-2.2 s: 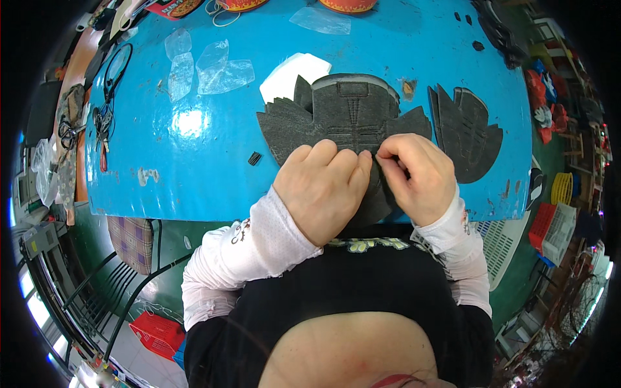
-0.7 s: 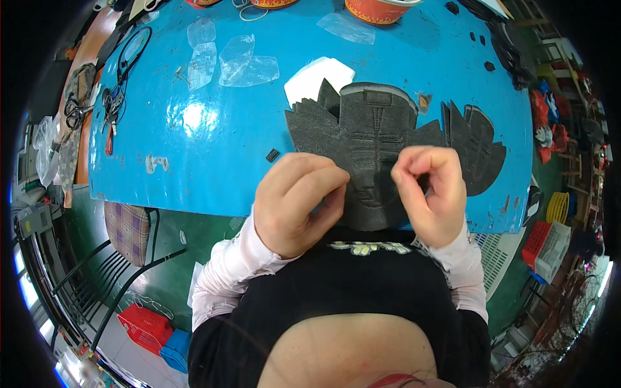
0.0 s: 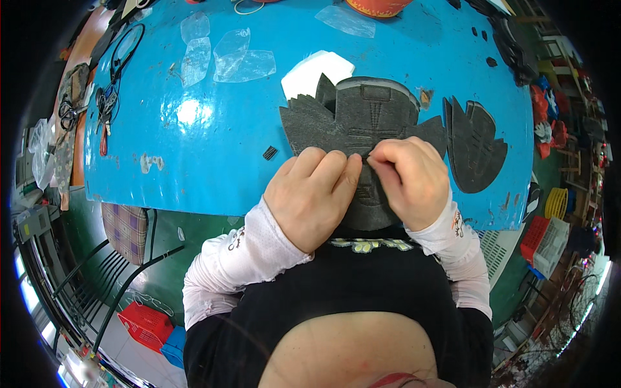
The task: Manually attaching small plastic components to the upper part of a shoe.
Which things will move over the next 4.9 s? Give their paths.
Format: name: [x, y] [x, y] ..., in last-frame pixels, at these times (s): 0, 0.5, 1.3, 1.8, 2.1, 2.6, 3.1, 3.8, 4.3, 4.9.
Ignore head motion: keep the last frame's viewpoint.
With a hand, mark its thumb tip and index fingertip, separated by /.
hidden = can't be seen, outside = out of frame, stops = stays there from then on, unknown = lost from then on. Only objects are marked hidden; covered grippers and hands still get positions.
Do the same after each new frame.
left hand: [330, 188]/[357, 161] [324, 178]/[350, 155] [321, 180]/[346, 159] [294, 181]/[304, 151] [230, 155]/[289, 139] [344, 200]/[364, 179] [338, 190]/[366, 167] [340, 181]/[373, 156] [341, 177]/[372, 148] [344, 190]/[359, 154]
right hand: [386, 160]/[386, 156] [389, 172]/[375, 157] [393, 162]/[389, 151] [382, 155]/[382, 149] [385, 154]/[383, 147] [383, 153]/[386, 148] [419, 150]/[433, 146] [398, 151]/[406, 147] [405, 153]/[404, 144] [408, 165]/[410, 147]

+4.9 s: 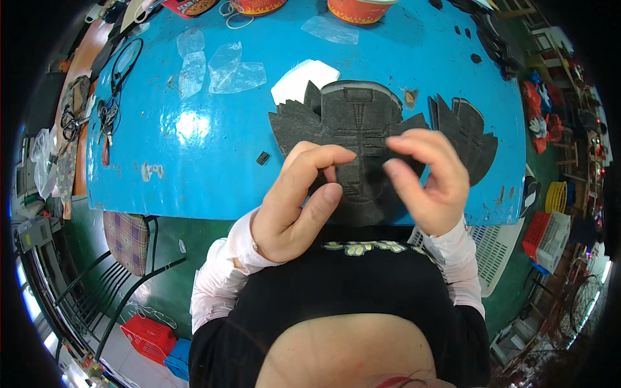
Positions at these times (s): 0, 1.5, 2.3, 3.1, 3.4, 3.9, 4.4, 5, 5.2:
left hand: [333, 188]/[346, 153] [353, 221]/[371, 212] [319, 176]/[330, 161] [324, 171]/[344, 139] [342, 191]/[350, 179] [355, 212]/[369, 199] [321, 201]/[332, 186] [319, 178]/[341, 156] [326, 179]/[348, 152]
right hand: [394, 162]/[394, 143] [370, 212]/[374, 193] [373, 139]/[382, 135] [374, 150]/[365, 139] [375, 183]/[376, 163] [365, 205]/[383, 202] [369, 202]/[386, 186] [368, 155]/[371, 151] [373, 151]/[370, 146]

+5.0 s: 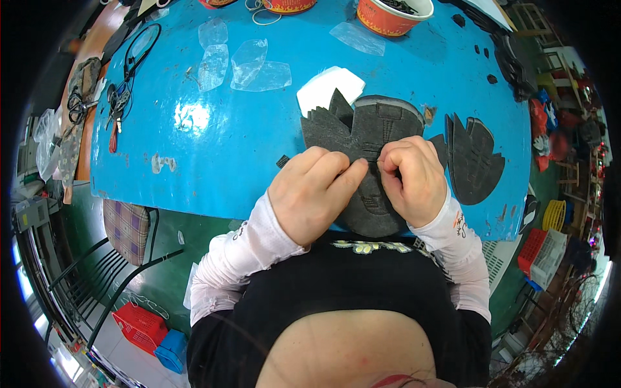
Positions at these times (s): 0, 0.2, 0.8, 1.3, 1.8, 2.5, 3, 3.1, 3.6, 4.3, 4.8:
small block of black plastic strips: [282, 161] [282, 161] [282, 161] [325, 186] [374, 216] hidden hidden hidden hidden hidden hidden
left hand: [337, 185]/[361, 166] [343, 186]/[367, 162] [291, 158]/[298, 140] [283, 164]/[288, 151] [370, 225]/[366, 217] [340, 201]/[356, 192] [343, 197]/[370, 181] [344, 195]/[373, 176] [339, 196]/[369, 168] [335, 190]/[361, 161] [328, 183]/[340, 171]
right hand: [385, 166]/[390, 164] [390, 162]/[390, 159] [437, 166]/[429, 155] [451, 168]/[450, 157] [377, 222]/[388, 213] [400, 178]/[414, 170] [388, 172]/[385, 163] [388, 171]/[384, 161] [394, 182]/[386, 171] [400, 172]/[386, 158] [415, 154]/[441, 140]

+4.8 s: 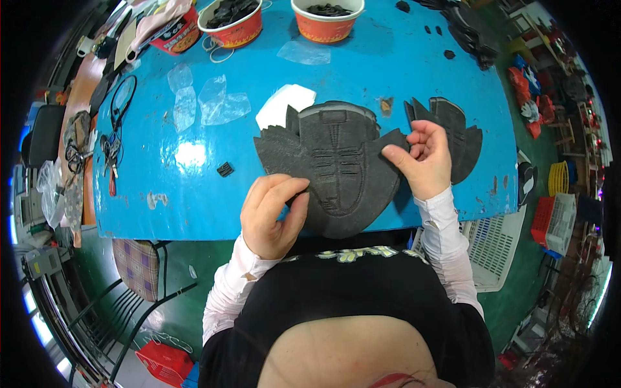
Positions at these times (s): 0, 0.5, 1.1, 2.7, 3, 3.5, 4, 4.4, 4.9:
dark grey shoe upper: [336, 169] [426, 134] [445, 142] stops
left hand: [297, 195]/[303, 181] [295, 202]/[300, 191] [338, 185]/[340, 167] [337, 199]/[349, 184] [333, 196]/[351, 177] [328, 195]/[338, 183] [348, 217]/[351, 202] [347, 227]/[351, 215] [320, 203]/[325, 194]
right hand: [381, 150]/[408, 129] [468, 124]/[475, 117] [364, 187]/[369, 163] [366, 166]/[365, 158] [375, 179]/[367, 171] [395, 143]/[411, 118] [356, 208]/[362, 186] [359, 215]/[357, 192] [359, 172]/[366, 164]

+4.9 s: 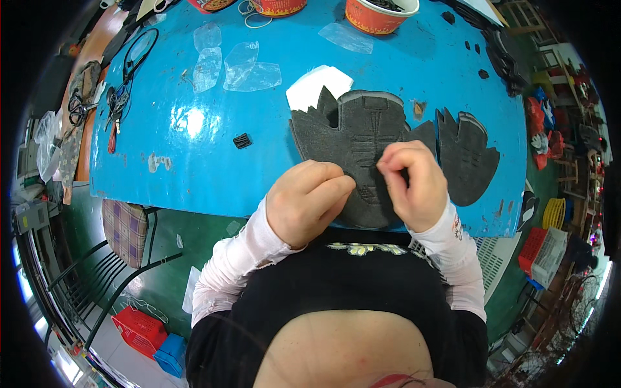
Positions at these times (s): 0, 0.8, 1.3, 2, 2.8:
left hand: [340, 193]/[350, 184] [334, 187]/[357, 161] [342, 184]/[363, 163] [343, 181]/[371, 161] [247, 145]/[245, 129]
right hand: [385, 168]/[396, 163] [388, 170]/[379, 158] [420, 174]/[408, 157] [406, 171]/[399, 162] [448, 165]/[442, 154]

